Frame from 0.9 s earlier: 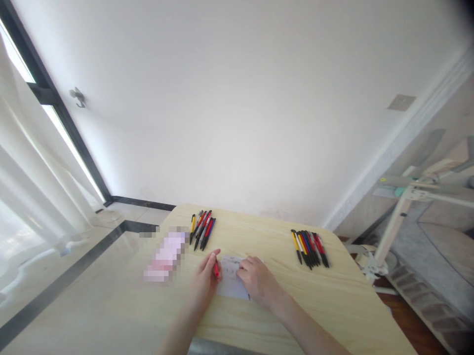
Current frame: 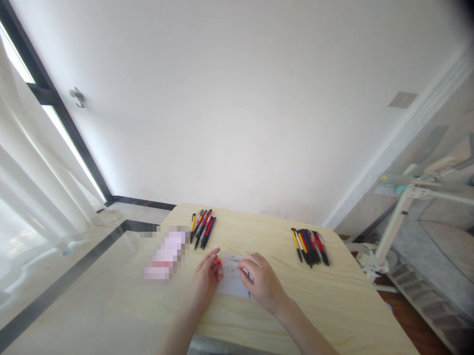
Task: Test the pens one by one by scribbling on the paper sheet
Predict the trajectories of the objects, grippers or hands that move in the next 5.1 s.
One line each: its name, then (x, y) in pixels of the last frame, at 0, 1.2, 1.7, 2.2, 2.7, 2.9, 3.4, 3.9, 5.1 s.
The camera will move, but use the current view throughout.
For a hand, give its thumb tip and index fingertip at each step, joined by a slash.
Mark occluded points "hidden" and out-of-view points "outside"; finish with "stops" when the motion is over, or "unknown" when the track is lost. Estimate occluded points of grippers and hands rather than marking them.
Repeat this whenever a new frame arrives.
right hand: (242, 270)/(238, 273) (235, 262)/(234, 261) (235, 267)/(231, 265) (233, 272)/(225, 267) (258, 269)/(250, 264) (262, 275)/(253, 272) (253, 286)/(253, 289) (245, 288)/(248, 294) (246, 292)/(248, 298)

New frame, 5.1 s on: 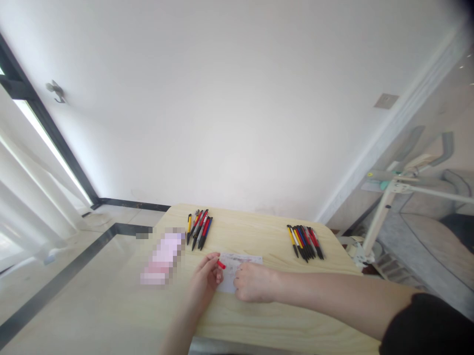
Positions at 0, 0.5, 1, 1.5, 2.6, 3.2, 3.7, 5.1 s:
thin pen ink refill: hidden hidden hidden hidden (258, 276) (248, 272) (240, 273) (231, 276)
right hand: (246, 290)/(249, 296) (245, 290)/(247, 295) (247, 293)/(248, 299) (248, 283)/(248, 285) (264, 268)/(260, 269) (255, 276)/(252, 274) (247, 278)/(243, 274) (239, 286)/(233, 284)

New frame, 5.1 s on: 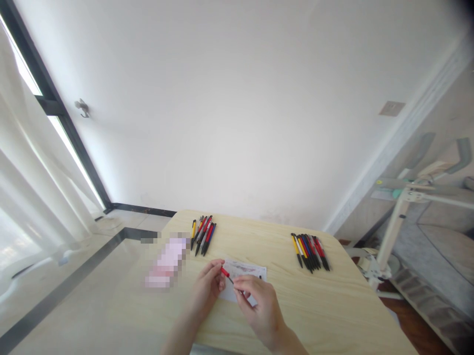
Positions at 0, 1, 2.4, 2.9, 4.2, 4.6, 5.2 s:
left hand: (222, 264)/(224, 263) (224, 266)/(225, 264) (226, 266)/(224, 265) (226, 267)/(225, 263) (226, 266)/(218, 252) (224, 266)/(220, 254) (227, 268)/(217, 251)

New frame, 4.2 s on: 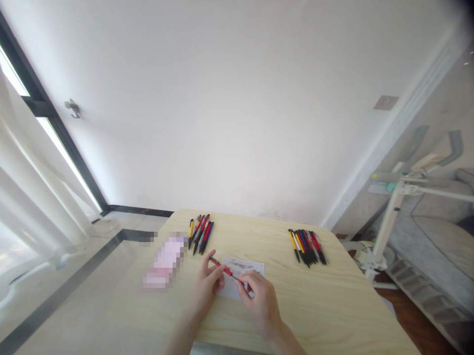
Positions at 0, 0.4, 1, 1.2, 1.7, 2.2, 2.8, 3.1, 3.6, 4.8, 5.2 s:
left hand: (223, 264)/(215, 250) (222, 264)/(218, 252) (225, 266)/(214, 250) (225, 266)/(212, 249) (221, 264)/(216, 250) (222, 264)/(209, 249) (222, 265)/(223, 260) (222, 265)/(222, 260) (222, 265)/(222, 258) (224, 266)/(225, 266) (224, 266)/(225, 266)
right hand: (241, 283)/(238, 287) (242, 284)/(238, 288) (240, 283)/(237, 288) (239, 281)/(236, 287) (241, 282)/(239, 289) (238, 283)/(237, 290) (237, 281)/(235, 285) (235, 285)/(234, 284) (261, 288)/(256, 285) (255, 280)/(251, 273) (254, 281)/(250, 275)

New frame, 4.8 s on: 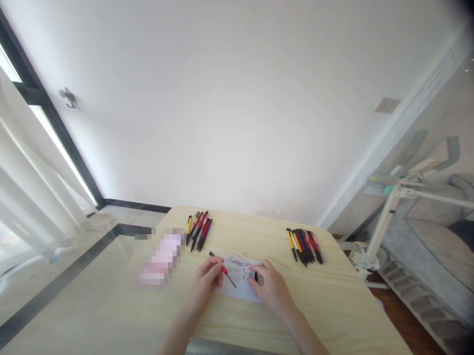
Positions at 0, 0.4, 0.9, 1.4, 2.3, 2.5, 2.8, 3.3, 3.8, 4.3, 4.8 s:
right hand: (253, 278)/(249, 271) (251, 278)/(248, 273) (251, 280)/(248, 275) (251, 280)/(248, 275) (252, 284)/(250, 281) (252, 284)/(250, 283) (252, 284)/(249, 281) (257, 283)/(256, 283) (258, 282)/(255, 281) (262, 279)/(258, 277) (262, 277)/(259, 279)

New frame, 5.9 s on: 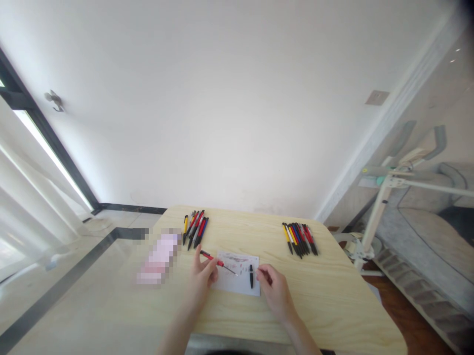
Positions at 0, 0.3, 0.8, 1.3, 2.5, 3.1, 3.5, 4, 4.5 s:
left hand: (217, 258)/(201, 245) (216, 257)/(203, 244) (213, 256)/(212, 249) (213, 257)/(214, 258) (217, 259)/(215, 263) stops
right hand: (258, 271)/(256, 276) (259, 272)/(256, 275) (254, 276)/(253, 279) (247, 272)/(247, 276) (243, 270)/(241, 275) (241, 276)/(239, 280) (240, 279)/(239, 283) (241, 272)/(241, 277) (241, 272)/(240, 276)

